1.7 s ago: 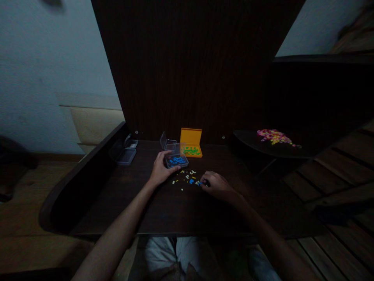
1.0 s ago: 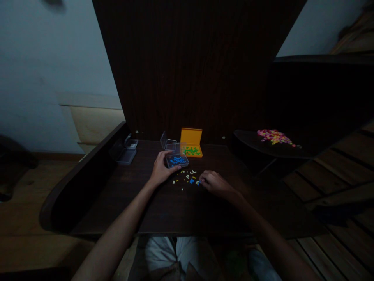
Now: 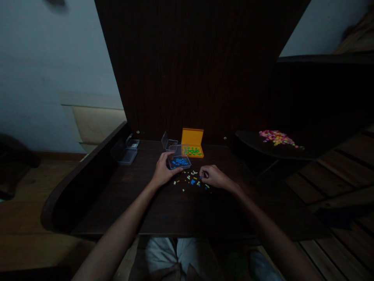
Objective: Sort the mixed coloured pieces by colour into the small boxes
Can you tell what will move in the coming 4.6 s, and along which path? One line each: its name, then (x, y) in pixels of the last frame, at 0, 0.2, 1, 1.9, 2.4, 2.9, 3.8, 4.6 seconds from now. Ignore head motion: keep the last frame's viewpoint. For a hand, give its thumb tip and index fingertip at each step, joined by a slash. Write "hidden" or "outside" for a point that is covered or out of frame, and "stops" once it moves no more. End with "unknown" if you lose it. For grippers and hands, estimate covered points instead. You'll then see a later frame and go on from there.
small blue piece: (202, 179) (198, 171) hidden hidden hidden hidden hidden hidden
right hand: (204, 179)/(201, 179) (200, 172)/(198, 171) (190, 162)/(185, 161) (192, 184)/(190, 182) (191, 183)/(192, 181) (193, 180)/(191, 181) (182, 163)/(179, 163) (202, 189)/(200, 187)

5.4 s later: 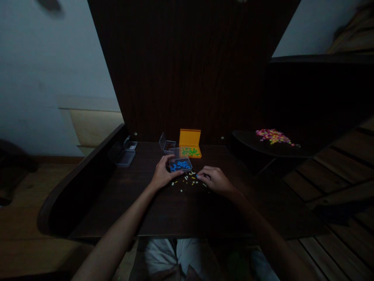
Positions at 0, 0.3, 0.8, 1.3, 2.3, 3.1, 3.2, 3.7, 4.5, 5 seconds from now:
clear box of blue pieces: (181, 165) (180, 166) (180, 164) (154, 154) (154, 146) stops
clear hinged plastic box: (124, 158) (124, 158) (124, 158) (124, 158) (124, 158) (124, 158) (124, 158) (124, 156) (171, 149) (179, 150)
left hand: (182, 172)/(175, 157) (184, 175)/(177, 159) (182, 171)/(175, 156) (156, 160)/(146, 149) (153, 153)/(147, 144) (147, 158)/(148, 143) (144, 159)/(147, 145) (131, 165)/(131, 167) (169, 159)/(169, 160) (179, 158)/(177, 159)
right hand: (198, 177)/(196, 179) (185, 165)/(183, 166) (197, 159)/(192, 159) (205, 166)/(201, 166) (206, 166)/(202, 168) (205, 168)/(201, 169) (206, 168)/(201, 169) (205, 169)/(201, 170) (206, 193)/(201, 183) (204, 183)/(200, 186)

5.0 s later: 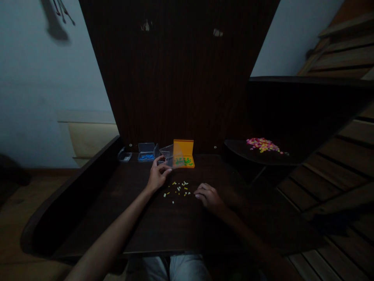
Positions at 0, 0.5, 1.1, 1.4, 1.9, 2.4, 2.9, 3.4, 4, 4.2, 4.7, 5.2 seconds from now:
clear hinged plastic box: (171, 161) (168, 162) (183, 170) (180, 171) (180, 171) (177, 169) (176, 168) (175, 168) (179, 172) (180, 174) (181, 173) (176, 168)
left hand: (172, 169)/(170, 170) (174, 171)/(171, 172) (179, 179)/(172, 157) (180, 180)/(173, 158) (177, 179)/(170, 158) (175, 176)/(167, 157) (174, 175)/(166, 157) (174, 175)/(167, 157) (177, 179)/(171, 160) (180, 182)/(175, 162) (179, 181)/(174, 162) (174, 175)/(168, 159)
right hand: (198, 195)/(194, 197) (198, 192)/(195, 196) (192, 172)/(190, 175) (185, 169)/(182, 172) (189, 166)/(183, 165) (188, 184)/(181, 179) (185, 185)/(182, 187) (196, 187)/(189, 186) (193, 167)/(191, 167) (184, 168)/(182, 169) (193, 167)/(187, 168) (196, 181)/(194, 183)

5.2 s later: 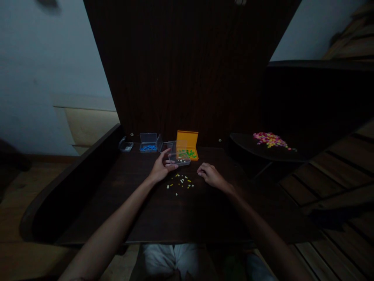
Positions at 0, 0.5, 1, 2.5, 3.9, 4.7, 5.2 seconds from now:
right hand: (199, 173)/(197, 175) (186, 173)/(183, 175) (184, 178)/(180, 176) (182, 157)/(178, 159) (183, 183)/(180, 182) stops

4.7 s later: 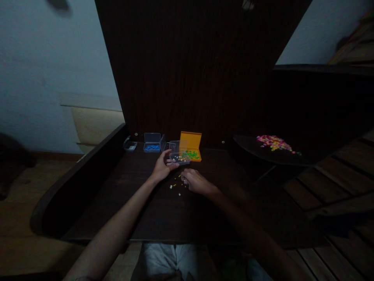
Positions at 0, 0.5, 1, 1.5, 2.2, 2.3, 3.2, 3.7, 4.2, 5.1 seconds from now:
right hand: (186, 182)/(182, 183) (186, 182)/(183, 182) (191, 168)/(187, 168) (191, 159)/(185, 159) (196, 190)/(190, 184) (195, 190)/(189, 186) (184, 162)/(181, 162) (181, 167)/(178, 167) (174, 190)/(170, 190) (181, 196)/(178, 197)

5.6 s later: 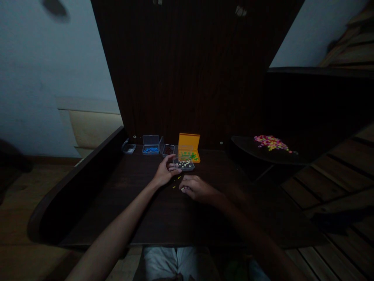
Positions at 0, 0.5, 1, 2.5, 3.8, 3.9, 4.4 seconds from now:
clear hinged plastic box: (184, 165) (184, 166) (186, 165) (125, 162) (130, 149) hidden hidden
small clear lidded box: (129, 148) (129, 148) (129, 148) (129, 148) hidden hidden (132, 137)
left hand: (182, 172)/(175, 156) (184, 174)/(178, 158) (183, 173)/(177, 157) (128, 170)/(121, 172) (137, 151)/(135, 151) (137, 152)/(136, 151) (136, 145)/(135, 142)
right hand: (183, 189)/(180, 192) (188, 164)/(184, 163) (198, 156)/(194, 156) (199, 172)/(194, 173) (198, 174)/(193, 174) stops

